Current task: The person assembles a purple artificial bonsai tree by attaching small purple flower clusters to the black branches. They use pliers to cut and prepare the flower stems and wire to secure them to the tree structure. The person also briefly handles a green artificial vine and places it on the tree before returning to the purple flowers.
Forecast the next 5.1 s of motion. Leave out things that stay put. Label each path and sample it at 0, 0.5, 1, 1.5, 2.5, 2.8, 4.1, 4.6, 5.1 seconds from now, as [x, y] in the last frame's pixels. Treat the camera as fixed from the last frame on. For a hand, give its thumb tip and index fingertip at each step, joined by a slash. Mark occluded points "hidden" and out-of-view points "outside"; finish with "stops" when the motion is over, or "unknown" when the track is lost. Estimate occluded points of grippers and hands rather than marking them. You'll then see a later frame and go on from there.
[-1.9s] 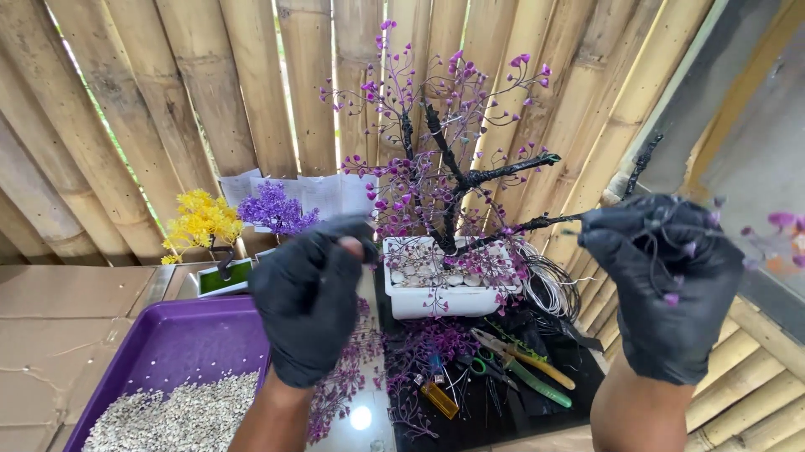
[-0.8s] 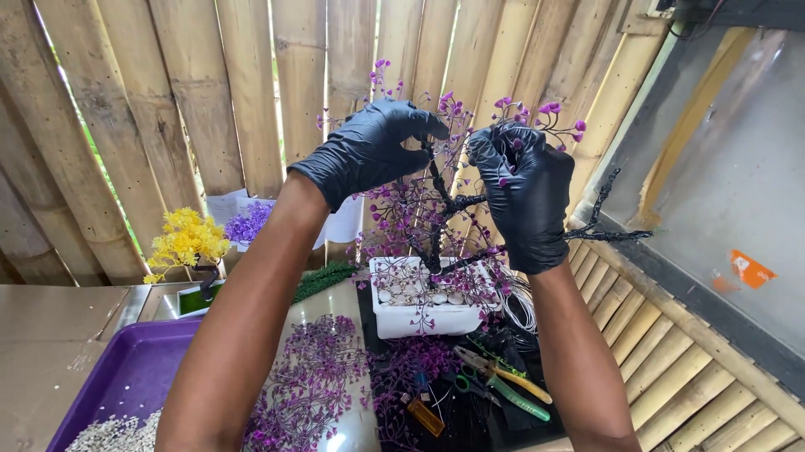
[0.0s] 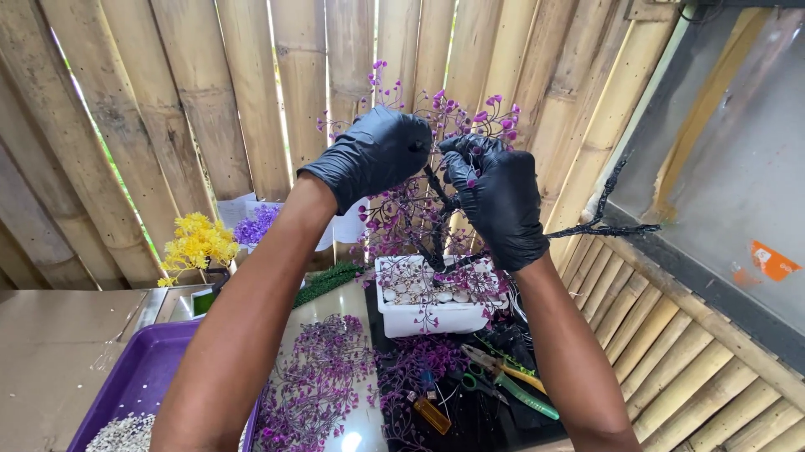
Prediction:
purple flower sprig with grey stems: [484, 136] [484, 153] [477, 172] [515, 171] [498, 160] [503, 159] [506, 161] [506, 165] [505, 173]
left hand: [427, 160]/[427, 155] [430, 155]/[429, 151] [426, 156]/[428, 153] [431, 153]/[439, 148] stops
right hand: [439, 148]/[442, 141] [434, 157]/[436, 147] [435, 171]/[438, 160] [452, 167]/[457, 149] [440, 166]/[447, 144] [440, 169]/[447, 145] [451, 160]/[464, 135] [447, 167]/[462, 140] [442, 171]/[459, 142]

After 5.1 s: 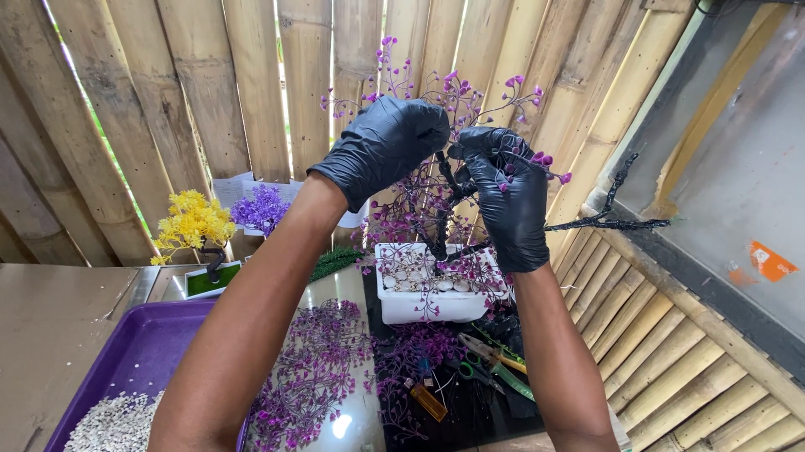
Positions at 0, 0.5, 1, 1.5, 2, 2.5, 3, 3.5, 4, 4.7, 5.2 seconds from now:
purple flower sprig with grey stems: [522, 163] [511, 170] [483, 153] [503, 155] [513, 154] [495, 182] [475, 183] [509, 192] [514, 198] stops
dark purple flower sprig: [398, 399] [398, 399] [398, 399] [398, 399] [398, 399] [398, 399] [398, 399] [398, 399] [398, 399] [398, 399] [406, 416]
left hand: [444, 138]/[451, 129] [444, 139]/[450, 130] [448, 137]/[453, 128] [445, 143]/[450, 135] [438, 142]/[450, 134] [439, 141]/[449, 131] [439, 141]/[449, 134] [402, 121]/[427, 97] [229, 231]/[218, 190] [338, 405]/[334, 395] [351, 418]/[343, 390]
right hand: [456, 158]/[475, 128] [450, 156]/[470, 125] [444, 154]/[466, 122] [441, 150]/[461, 122] [450, 152]/[468, 147] [457, 148]/[460, 140] [453, 157]/[454, 140] [519, 174]/[517, 150] [572, 294]/[583, 293] [388, 376]/[378, 374] [370, 374]/[375, 382]

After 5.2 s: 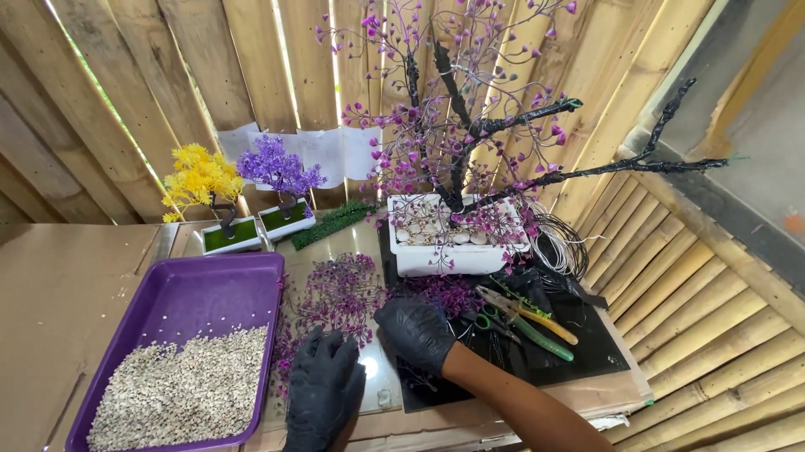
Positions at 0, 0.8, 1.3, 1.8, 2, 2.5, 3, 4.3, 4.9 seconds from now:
dark purple flower sprig: [415, 367] [407, 336] [418, 329] [420, 325] [418, 335] [411, 344] hidden [413, 322] [412, 328]
left hand: [362, 366]/[354, 341] [384, 335]/[377, 302] [402, 335]/[407, 327] [413, 352]/[430, 341] [407, 350]/[410, 337] [387, 344]/[379, 360] [434, 345]/[433, 312] [427, 312]/[404, 282] [410, 321]/[401, 306]
right hand: [380, 325]/[386, 333] [433, 278]/[428, 271] [440, 288]/[433, 282] [413, 323]/[410, 315] [419, 317]/[420, 316] [454, 295]/[448, 285] [461, 304]/[456, 288] [451, 295]/[449, 284] [479, 287]/[479, 277]

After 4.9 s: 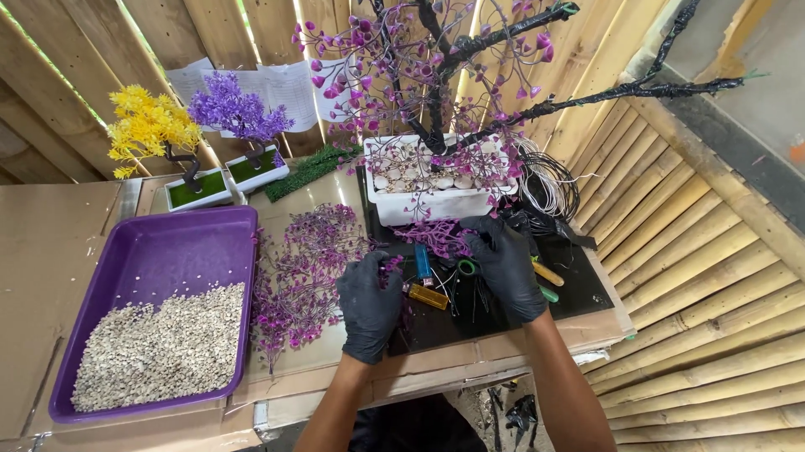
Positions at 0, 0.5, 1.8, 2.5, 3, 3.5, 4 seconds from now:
bright magenta flower sprig: [435, 236] [433, 251] [392, 254] [414, 290] [163, 128] outside outside
dark purple flower sprig: [394, 279] [407, 309] [399, 299] stops
left hand: [394, 271]/[384, 256] [398, 264]/[396, 261] [352, 286]/[357, 286] [396, 311]/[404, 301] [299, 140]/[300, 148] outside outside
right hand: [464, 233]/[464, 222] [447, 246]/[448, 230] [426, 270]/[416, 257] [397, 299]/[392, 292] [467, 280]/[465, 240] outside outside

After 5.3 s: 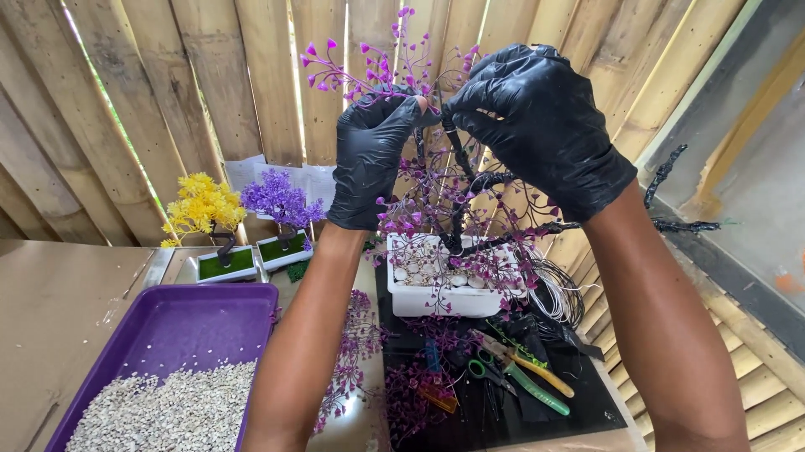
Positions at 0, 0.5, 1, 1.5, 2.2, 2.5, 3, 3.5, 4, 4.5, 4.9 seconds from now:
bright magenta flower sprig: [356, 73] [362, 69] [373, 59] [366, 76] [374, 68] [374, 68] [381, 50] [379, 54] [365, 70] [377, 78] [377, 78]
left hand: [423, 99]/[429, 100] [425, 98]/[428, 98] [434, 99]/[436, 106] [431, 107]/[432, 115] [380, 106]/[387, 100] [299, 114]/[291, 109] [430, 95]/[432, 88] [422, 87]/[418, 107] [414, 97]/[419, 99] [283, 137]/[278, 119] [241, 247]/[252, 244]
right hand: [450, 105]/[451, 102] [451, 108]/[454, 109] [441, 98]/[464, 106] [439, 107]/[459, 107] [569, 46]/[559, 36] [702, 225]/[685, 210] [582, 137]/[584, 124] [436, 112]/[427, 76] [461, 81]/[441, 53] [640, 337]/[647, 311] [526, 361]/[525, 341]

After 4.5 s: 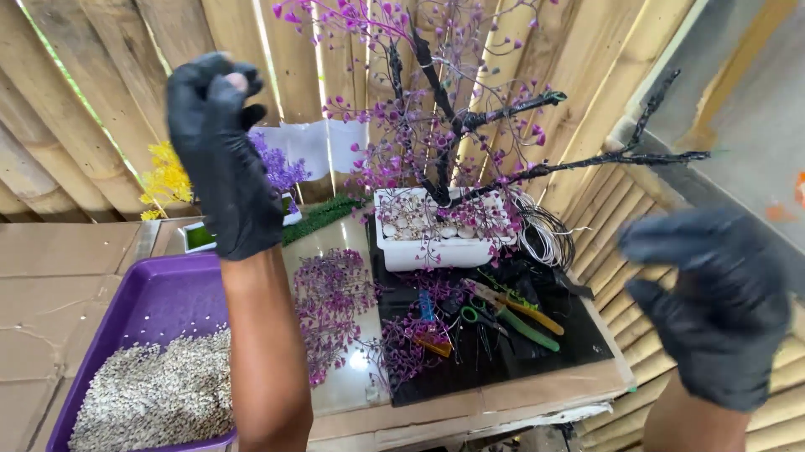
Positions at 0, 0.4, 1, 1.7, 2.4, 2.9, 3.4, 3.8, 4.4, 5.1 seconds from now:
green artificial vine sprig: [508, 291] [508, 291] [509, 282] [530, 323] hidden [558, 101] outside outside outside outside
left hand: [236, 80]/[229, 62] [200, 198]/[213, 196] [321, 246]/[339, 246] [461, 306]/[473, 286] [395, 270]/[401, 264] [327, 270]/[346, 291] [317, 209]/[315, 247] [319, 209]/[316, 244] [319, 209]/[323, 238] [317, 210]/[328, 234]
right hand: [616, 265]/[624, 239] [516, 303]/[514, 285] [519, 294]/[525, 285] [532, 300]/[531, 288] [438, 300]/[430, 253] [479, 134]/[513, 73] outside outside outside outside

